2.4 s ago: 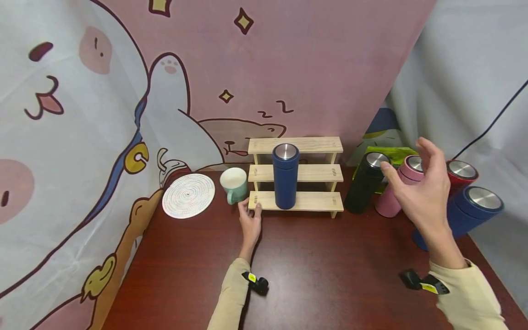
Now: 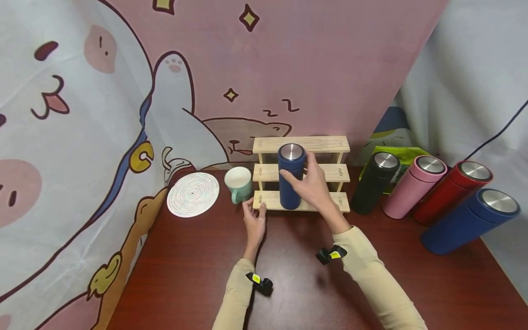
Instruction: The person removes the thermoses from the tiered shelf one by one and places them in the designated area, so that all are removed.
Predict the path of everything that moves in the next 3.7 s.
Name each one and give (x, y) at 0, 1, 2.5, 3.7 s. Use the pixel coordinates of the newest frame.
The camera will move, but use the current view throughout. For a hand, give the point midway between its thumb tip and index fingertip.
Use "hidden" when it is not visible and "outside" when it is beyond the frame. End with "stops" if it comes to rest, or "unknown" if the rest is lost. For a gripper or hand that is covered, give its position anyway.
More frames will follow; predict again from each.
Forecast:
dark blue thermos with a silver top: (290, 177) (309, 180) (370, 196) (422, 212)
right hand: (296, 161) (318, 165) (389, 181) (446, 201)

